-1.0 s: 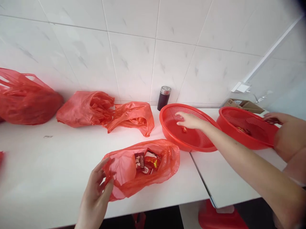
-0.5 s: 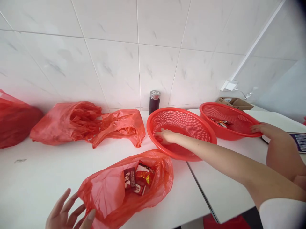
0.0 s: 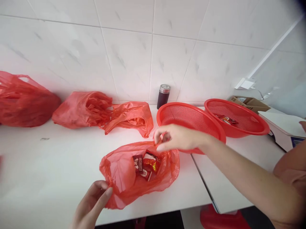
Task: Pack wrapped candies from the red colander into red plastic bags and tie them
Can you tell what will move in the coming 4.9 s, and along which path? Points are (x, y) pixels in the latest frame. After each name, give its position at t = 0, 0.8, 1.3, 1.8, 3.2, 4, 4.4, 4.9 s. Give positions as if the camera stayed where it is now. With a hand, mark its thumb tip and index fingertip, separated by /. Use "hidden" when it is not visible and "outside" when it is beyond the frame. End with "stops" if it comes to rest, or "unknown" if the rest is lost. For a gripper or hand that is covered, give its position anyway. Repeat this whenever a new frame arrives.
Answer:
red plastic bag: (135, 173) (137, 178) (141, 182) (139, 177) (134, 195) (132, 185) (124, 173) (131, 168)
small orange-red wrapped candy: (160, 140) (130, 176) (130, 176) (130, 176) hidden hidden hidden hidden
right hand: (158, 148)/(157, 144) (162, 157)/(157, 155) (195, 150)/(196, 142) (182, 158)/(183, 145) (180, 122)/(184, 126) (125, 119)/(111, 109) (143, 136)/(142, 130) (131, 131)/(122, 129)

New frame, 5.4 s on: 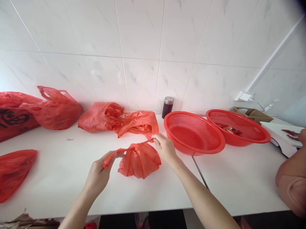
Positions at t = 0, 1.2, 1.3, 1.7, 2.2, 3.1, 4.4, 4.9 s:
red plastic bag: (139, 160) (143, 158) (144, 159) (144, 160) (143, 166) (137, 165) hidden hidden
left hand: (118, 156)/(124, 153) (126, 152)/(131, 148) (127, 150)/(131, 148) (139, 149)/(137, 150) (140, 152)/(140, 149) (116, 153)/(116, 150) unknown
right hand: (157, 140)/(152, 141) (158, 144)/(156, 144) (157, 143)/(156, 145) (148, 148)/(152, 146) (148, 150)/(151, 148) (156, 139)/(154, 139) (156, 144)/(155, 141) unknown

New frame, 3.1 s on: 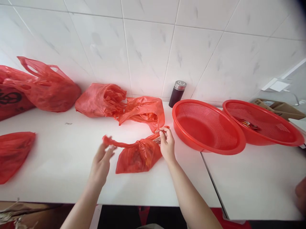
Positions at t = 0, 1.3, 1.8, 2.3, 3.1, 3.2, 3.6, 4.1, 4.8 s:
red plastic bag: (139, 156) hidden hidden hidden (33, 146) stops
red plastic bag: hidden hidden hidden hidden hidden hidden hidden (146, 115) (156, 156)
red plastic colander: (208, 127) (208, 127) (208, 127) (213, 124) (275, 127) stops
red plastic colander: (262, 123) (262, 123) hidden hidden (202, 122) (206, 124) stops
bunch of red, yellow and white wrapped candies: hidden hidden (275, 123) (239, 127) (210, 131) (213, 134) (209, 136) stops
right hand: (161, 132)/(159, 131) (162, 138)/(161, 135) unknown

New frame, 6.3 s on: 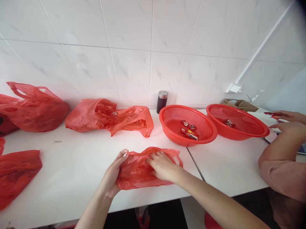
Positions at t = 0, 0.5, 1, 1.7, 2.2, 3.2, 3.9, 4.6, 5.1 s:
red plastic bag: (146, 169) (148, 164) (166, 190) (156, 155) (150, 154) (153, 153) stops
bunch of red, yellow and white wrapped candies: (192, 135) (192, 135) (191, 133) (189, 125) (181, 133) (162, 155) stops
red candy packet with white circle: hidden hidden hidden hidden (176, 122) (158, 135) (156, 159) stops
small dark red wrapped candy: hidden hidden hidden hidden (184, 121) (184, 121) (184, 121) (182, 121) (161, 133)
left hand: (129, 156)/(126, 155) (115, 170)/(126, 158) (133, 177)/(139, 167) (138, 144)/(140, 136) (136, 150)/(137, 136) stops
right hand: (154, 172)/(148, 166) (171, 177)/(155, 157) (190, 136)/(184, 130) (186, 128)/(184, 122) unknown

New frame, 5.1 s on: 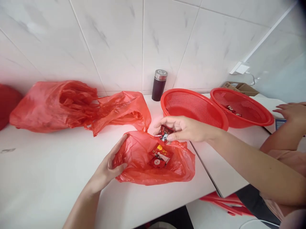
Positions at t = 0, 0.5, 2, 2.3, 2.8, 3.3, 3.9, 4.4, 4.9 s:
red plastic bag: (154, 160) (152, 161) (151, 161) (151, 162) (151, 162) (151, 164) (150, 172) (132, 188) (130, 183)
small dark red wrapped candy: (164, 134) (144, 149) (144, 149) (144, 149) (144, 149) (144, 149) (144, 149) hidden hidden
dark red and white wrapped candy: (177, 110) (171, 110) (139, 161) (139, 161) (139, 161) (139, 161) (139, 161) hidden hidden
dark red flower-patterned candy packet: hidden hidden hidden (185, 126) (172, 120) (149, 164) (149, 164) hidden hidden
left hand: (128, 161)/(126, 136) (129, 164)/(128, 137) (128, 164)/(127, 136) (128, 163)/(127, 136) (128, 163)/(127, 136) (128, 164)/(128, 136) (108, 177)/(105, 181) (1, 127)/outside unknown
right hand: (166, 141)/(154, 131) (169, 110)/(166, 105) (174, 111)/(170, 109) (280, 118)/(259, 120) (174, 111)/(166, 106) (156, 143)/(148, 138) (190, 144)/(190, 144) (222, 98)/(222, 85) (205, 98)/(201, 88)

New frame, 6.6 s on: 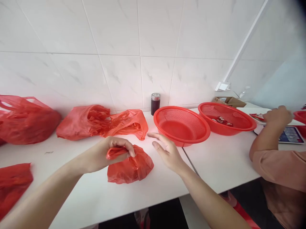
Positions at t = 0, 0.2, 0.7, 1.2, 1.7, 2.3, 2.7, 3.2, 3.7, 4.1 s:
red plastic bag: (130, 165) (132, 165) (136, 168) (129, 171) (135, 165) (135, 165) (134, 165) (135, 168) (131, 171) (126, 171)
left hand: (131, 154)/(131, 157) (127, 152)/(131, 151) (124, 151)/(131, 148) (112, 161)/(118, 165) (115, 164)/(122, 160) (117, 163)/(122, 161) (118, 160)/(122, 161) (131, 160)/(131, 154) (119, 156)/(124, 160) (104, 164)/(111, 168)
right hand: (155, 141)/(149, 133) (139, 142)/(132, 138) (145, 144)/(144, 149) (139, 156)/(142, 152) (148, 152)/(149, 150) (148, 153)/(149, 150) (148, 153)/(149, 151) (140, 156)/(143, 152) (146, 148)/(147, 151) (149, 145)/(149, 149)

